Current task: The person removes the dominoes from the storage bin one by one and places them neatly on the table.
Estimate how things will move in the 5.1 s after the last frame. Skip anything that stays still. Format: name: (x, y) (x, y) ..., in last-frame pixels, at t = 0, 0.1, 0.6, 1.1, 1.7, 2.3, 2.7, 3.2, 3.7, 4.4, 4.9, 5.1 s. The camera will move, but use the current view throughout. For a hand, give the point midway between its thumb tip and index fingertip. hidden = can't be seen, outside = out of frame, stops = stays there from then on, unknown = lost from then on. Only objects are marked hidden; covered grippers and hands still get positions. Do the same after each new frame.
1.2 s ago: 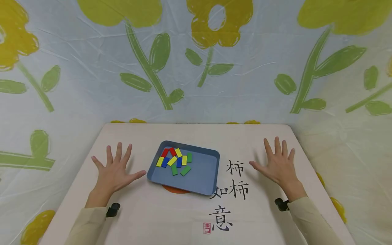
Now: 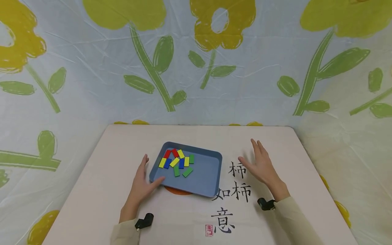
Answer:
green domino: (192, 159) (192, 159) (192, 159) (192, 159) (192, 159) (192, 159) (191, 159) (190, 160) (190, 162) (201, 152) (221, 144) (224, 145)
left hand: (155, 166) (156, 166) (160, 167) (162, 168) stops
right hand: (247, 149) (244, 148) (226, 144) (209, 145) (192, 149) (189, 159) (188, 160) (190, 160) (190, 163) (201, 153) (221, 145) (224, 146)

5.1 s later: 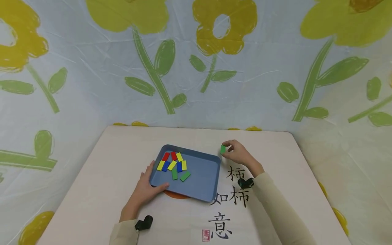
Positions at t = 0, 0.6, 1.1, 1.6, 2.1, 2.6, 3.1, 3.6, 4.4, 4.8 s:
green domino: (223, 149) (227, 155) stops
right hand: (223, 150) (228, 156) (229, 157) (229, 157) (229, 155) (229, 151) (219, 145) (198, 150) (185, 160) (184, 163)

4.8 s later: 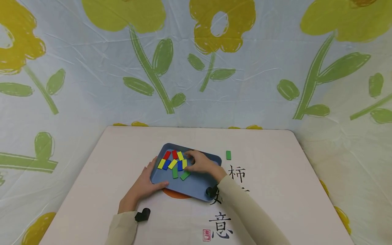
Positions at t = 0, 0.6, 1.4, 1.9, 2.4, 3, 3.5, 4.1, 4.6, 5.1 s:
yellow domino: (184, 163) (185, 164) (187, 163) (196, 155) (217, 149) (233, 153) stops
right hand: (184, 163) (184, 165) (186, 165) (196, 156) (217, 150) (234, 155) stops

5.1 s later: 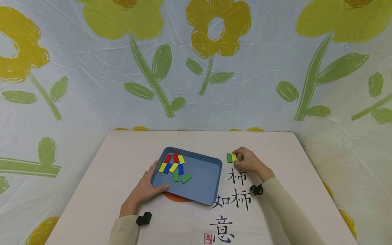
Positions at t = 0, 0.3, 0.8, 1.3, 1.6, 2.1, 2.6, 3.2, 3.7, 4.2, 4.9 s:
blue domino: (181, 169) (181, 169) (181, 169) (181, 169) (181, 169) (181, 169) (181, 169) (181, 169) (186, 167) (195, 158) (215, 151)
right hand: (235, 159) (235, 159) (234, 153) (210, 147) (195, 152) (182, 162) (180, 168) (179, 171) (185, 168) (195, 159) (214, 151)

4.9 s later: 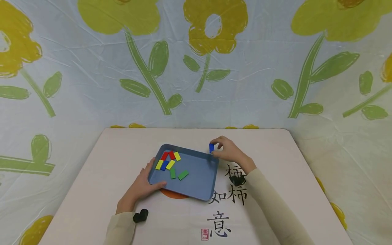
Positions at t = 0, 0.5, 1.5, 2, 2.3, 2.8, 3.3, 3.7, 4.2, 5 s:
blue domino: (212, 148) (228, 149) (235, 155) stops
right hand: (211, 149) (228, 150) (236, 155) (235, 155) (236, 156) (234, 151) (219, 146) (202, 147) (185, 160) (183, 175)

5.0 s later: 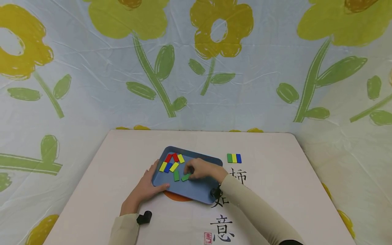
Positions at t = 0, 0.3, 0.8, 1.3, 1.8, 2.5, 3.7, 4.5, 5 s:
green domino: (186, 177) (185, 172) (186, 169) (186, 171) (186, 171) (190, 163) (242, 155) (244, 158) (243, 158)
right hand: (187, 177) (188, 174) (185, 171) (186, 171) (185, 172) (190, 164) (244, 155) (245, 159) (243, 156)

